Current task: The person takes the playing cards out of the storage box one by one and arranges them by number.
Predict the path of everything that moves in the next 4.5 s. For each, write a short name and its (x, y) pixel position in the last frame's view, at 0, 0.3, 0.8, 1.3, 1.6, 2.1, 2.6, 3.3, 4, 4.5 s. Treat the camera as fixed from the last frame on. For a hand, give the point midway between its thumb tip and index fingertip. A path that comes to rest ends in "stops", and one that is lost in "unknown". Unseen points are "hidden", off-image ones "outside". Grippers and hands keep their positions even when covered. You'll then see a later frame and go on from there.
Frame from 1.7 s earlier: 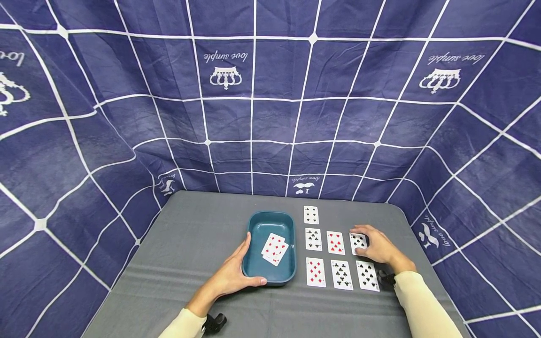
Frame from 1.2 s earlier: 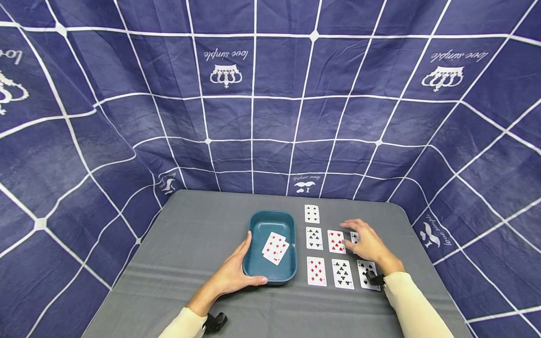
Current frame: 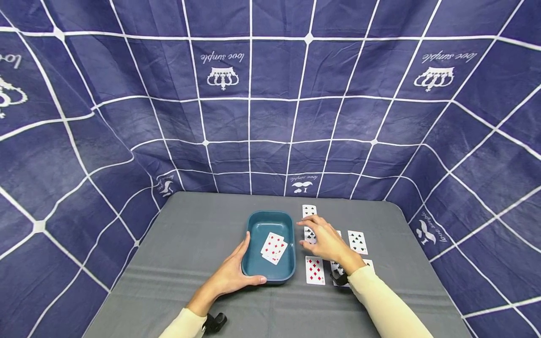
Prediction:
six of diamonds playing card: (273, 248) (273, 248) (272, 249) (267, 246) (264, 244) (264, 244) (266, 245) (265, 245) (265, 241) (272, 229)
right hand: (296, 235) (280, 238) (263, 247) (255, 253) (252, 248) (253, 250) (254, 253) (255, 252) (254, 244) (262, 235)

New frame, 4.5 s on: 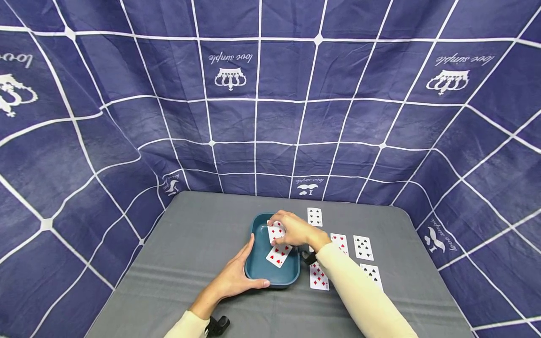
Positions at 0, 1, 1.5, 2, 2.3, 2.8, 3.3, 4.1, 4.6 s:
six of diamonds playing card: (276, 232) (310, 216) (326, 215) (333, 217) stops
right hand: (267, 237) (301, 220) (319, 219) (327, 222) (329, 224) (329, 224) (327, 220) (317, 222) (299, 233)

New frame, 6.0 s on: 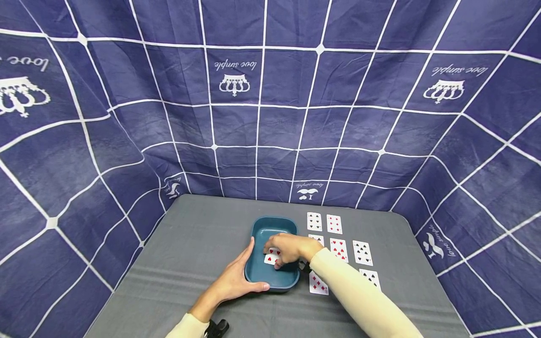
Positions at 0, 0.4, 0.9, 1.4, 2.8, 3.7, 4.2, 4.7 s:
six of hearts playing card: (274, 254) (271, 252) (270, 252) (271, 254) (274, 250) (288, 240) (299, 232) (318, 225)
right hand: (266, 265) (262, 259) (263, 257) (263, 259) (267, 252) (281, 243) (295, 239) (316, 232)

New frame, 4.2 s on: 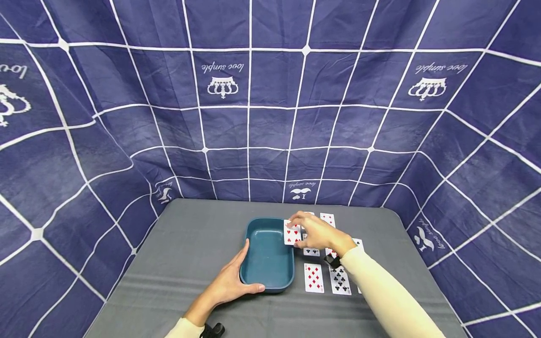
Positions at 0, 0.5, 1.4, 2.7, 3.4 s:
six of hearts playing card: (292, 232) (311, 224) (338, 220) (348, 222) (348, 222)
right hand: (289, 239) (310, 231) (336, 224) (348, 229) (349, 230)

